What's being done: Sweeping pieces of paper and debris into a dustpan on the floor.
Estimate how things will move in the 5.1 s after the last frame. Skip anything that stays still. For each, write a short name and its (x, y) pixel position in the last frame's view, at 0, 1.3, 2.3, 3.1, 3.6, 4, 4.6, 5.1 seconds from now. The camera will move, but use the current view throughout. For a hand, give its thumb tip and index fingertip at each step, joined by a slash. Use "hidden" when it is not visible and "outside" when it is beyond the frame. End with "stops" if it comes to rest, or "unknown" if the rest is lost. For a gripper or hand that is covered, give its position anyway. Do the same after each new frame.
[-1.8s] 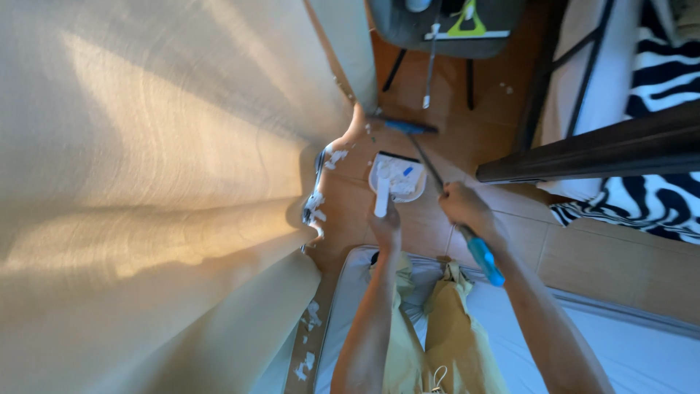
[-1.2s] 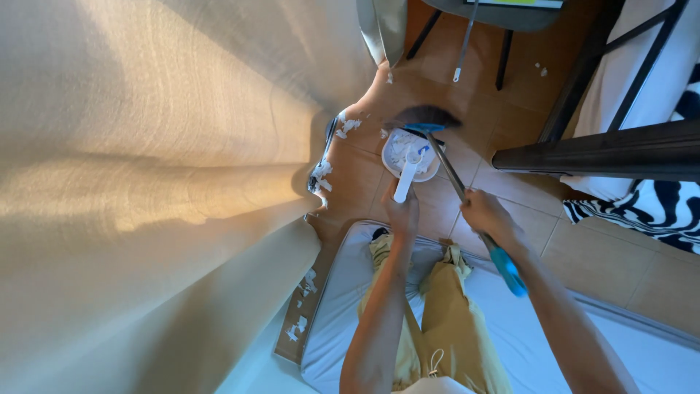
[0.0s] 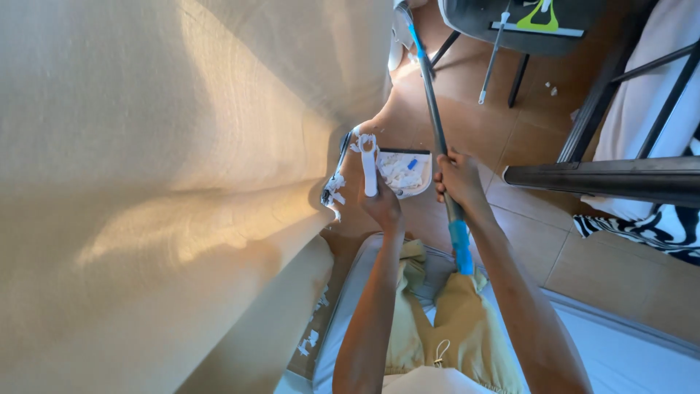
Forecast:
broom with blue grip and dark bristles: (433, 113) (448, 152) (437, 167) (487, 148) (446, 152) (464, 153) (494, 184) (474, 179)
white long-handled dustpan: (398, 175) (379, 184) (383, 193) (411, 201) (410, 207) (414, 215) (419, 240) (418, 242)
left hand: (376, 170)/(383, 171) (368, 189)/(373, 188) (377, 208)/(384, 212) (409, 213)/(413, 214) (423, 219)/(428, 222) (424, 223)/(429, 228) (424, 250)/(430, 252) (425, 252)/(429, 253)
right hand: (438, 157)/(435, 156) (454, 187)/(454, 193) (456, 199)/(462, 203) (515, 173)/(517, 175) (466, 175)/(475, 178) (489, 176)/(500, 181) (543, 201)/(539, 202) (498, 190)/(505, 192)

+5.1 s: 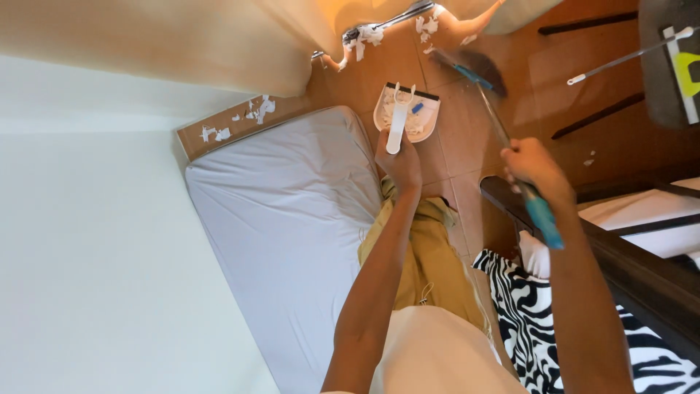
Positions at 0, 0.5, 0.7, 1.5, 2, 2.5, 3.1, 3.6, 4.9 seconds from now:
broom with blue grip and dark bristles: (498, 124) (501, 89) (475, 104) (477, 87) (482, 119) (457, 115) (451, 153) (472, 163) (446, 193)
white long-handled dustpan: (406, 114) (406, 117) (404, 114) (406, 117) (395, 133) (390, 141) (396, 165) (398, 175) (395, 186)
left hand: (400, 127)/(402, 133) (411, 143)/(411, 147) (407, 147)/(410, 150) (402, 145)/(404, 150) (385, 157)/(390, 165) (400, 167)/(400, 163) (407, 179)/(408, 182) (403, 190)/(404, 202) (405, 201)/(407, 208)
right hand: (502, 153)/(503, 160) (498, 121)/(501, 133) (476, 134)/(478, 142) (475, 120)/(477, 130) (502, 153)/(506, 166) (473, 149)/(473, 148) (466, 185)/(468, 184) (489, 207)/(491, 213) (466, 218)/(463, 220)

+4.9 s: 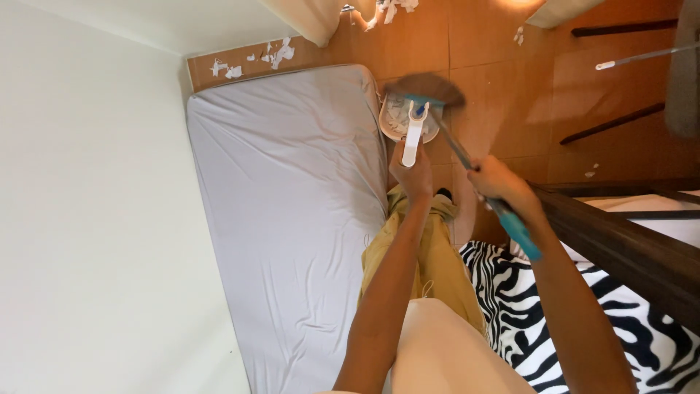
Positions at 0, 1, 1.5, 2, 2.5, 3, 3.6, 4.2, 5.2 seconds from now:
broom with blue grip and dark bristles: (456, 148) (502, 111) (476, 168) (468, 152) (489, 206) (472, 213) (512, 200) (524, 177) (495, 146)
white long-handled dustpan: (410, 119) (409, 143) (418, 177) (423, 195) (424, 198) (425, 201) (425, 204) (444, 178) (455, 139)
left hand: (417, 137)/(417, 145) (419, 155)/(419, 154) (429, 212)/(429, 216) (437, 220)/(437, 227) (439, 217)/(439, 223) (437, 214)/(437, 220) (444, 218)/(443, 216) (452, 197)/(450, 196) (442, 120)/(442, 119)
right hand: (470, 175)/(467, 179) (512, 148)/(514, 157) (496, 196)/(497, 202) (477, 173)/(479, 182) (520, 252)/(515, 238) (481, 236)/(484, 241) (519, 237)/(517, 244) (517, 197)/(517, 203) (468, 170)/(468, 177)

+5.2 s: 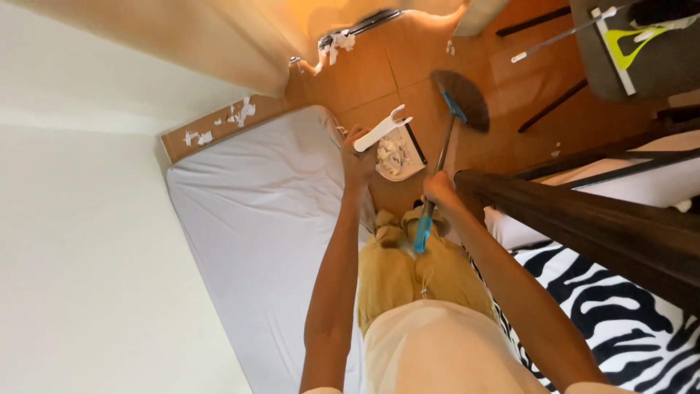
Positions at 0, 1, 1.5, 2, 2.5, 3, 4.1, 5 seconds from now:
broom with blue grip and dark bristles: (445, 148) (456, 101) (430, 144) (455, 106) (463, 72) (438, 113) (433, 126) (408, 144)
white long-handled dustpan: (396, 151) (393, 98) (387, 97) (386, 89) (405, 65) (401, 74) (360, 115) (348, 119)
left hand: (380, 137)/(380, 136) (368, 105)/(368, 106) (364, 85)/(362, 92) (371, 73)/(370, 75) (384, 53)/(382, 60) (383, 64)/(382, 66) (337, 112)/(336, 115) (340, 131)/(340, 133)
right hand: (427, 175)/(429, 182) (453, 141)/(453, 155) (429, 172)/(430, 180) (461, 163)/(461, 163) (460, 93)/(462, 101) (448, 147)/(449, 154) (458, 171)/(456, 159) (427, 172)/(429, 176)

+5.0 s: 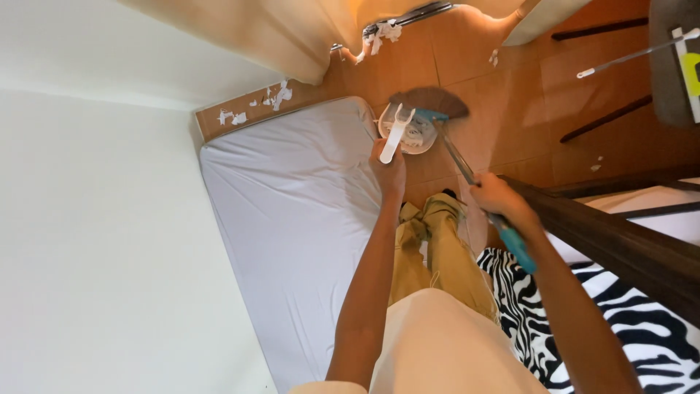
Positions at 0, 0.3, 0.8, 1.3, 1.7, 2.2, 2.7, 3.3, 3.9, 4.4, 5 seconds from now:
broom with blue grip and dark bristles: (457, 158) (476, 182) (434, 73) (422, 35) (417, 35) (420, 14) (420, 14) (418, 11) (419, 3) (443, 59) (442, 86)
white long-handled dustpan: (406, 130) (401, 136) (386, 108) (387, 77) (384, 79) (380, 86) (380, 86) (382, 87) (380, 87) (385, 93) (382, 97)
clump of white paper scraps: (386, 34) (386, 34) (386, 34) (384, 35) (381, 37) (345, 2) (345, 2) (345, 2) (345, 2) (365, 42) (376, 62)
left hand: (397, 142)/(395, 143) (389, 145)/(390, 150) (360, 120)/(366, 129) (364, 105)/(368, 105) (369, 102)/(373, 102) (370, 107)/(373, 107) (370, 104)/(373, 106) (370, 105)/(373, 105) (370, 104)/(371, 106) (377, 111)/(378, 109) (390, 120)/(390, 124)
right hand: (474, 187)/(475, 191) (507, 221)/(504, 220) (459, 116)/(461, 114) (449, 64)/(454, 71) (444, 50)/(453, 60) (446, 32)/(455, 39) (455, 40)/(465, 45) (443, 24)/(450, 31) (448, 12)/(450, 14) (474, 68)/(473, 76) (469, 104)/(470, 107)

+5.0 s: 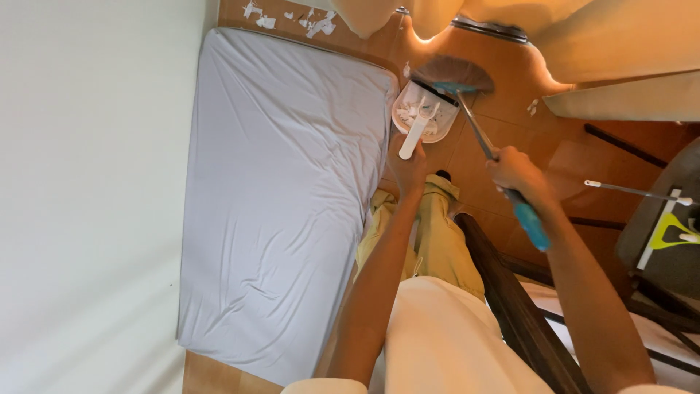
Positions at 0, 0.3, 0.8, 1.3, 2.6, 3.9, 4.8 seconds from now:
broom with blue grip and dark bristles: (478, 131) (498, 119) (487, 142) (485, 124) (520, 157) (544, 138) (466, 161)
white long-handled dustpan: (423, 113) (424, 116) (423, 120) (428, 118) (419, 136) (418, 140) (392, 184)
left hand: (417, 138)/(415, 142) (420, 140)/(419, 142) (425, 143)/(421, 143) (423, 145)/(420, 150) (399, 158)/(401, 162) (406, 161)/(402, 165) (385, 208)/(381, 212)
right hand: (490, 163)/(489, 165) (514, 153)/(515, 165) (515, 165)/(510, 154) (489, 155)/(491, 162) (563, 178)/(558, 167) (586, 172)/(584, 154) (471, 186)/(473, 193)

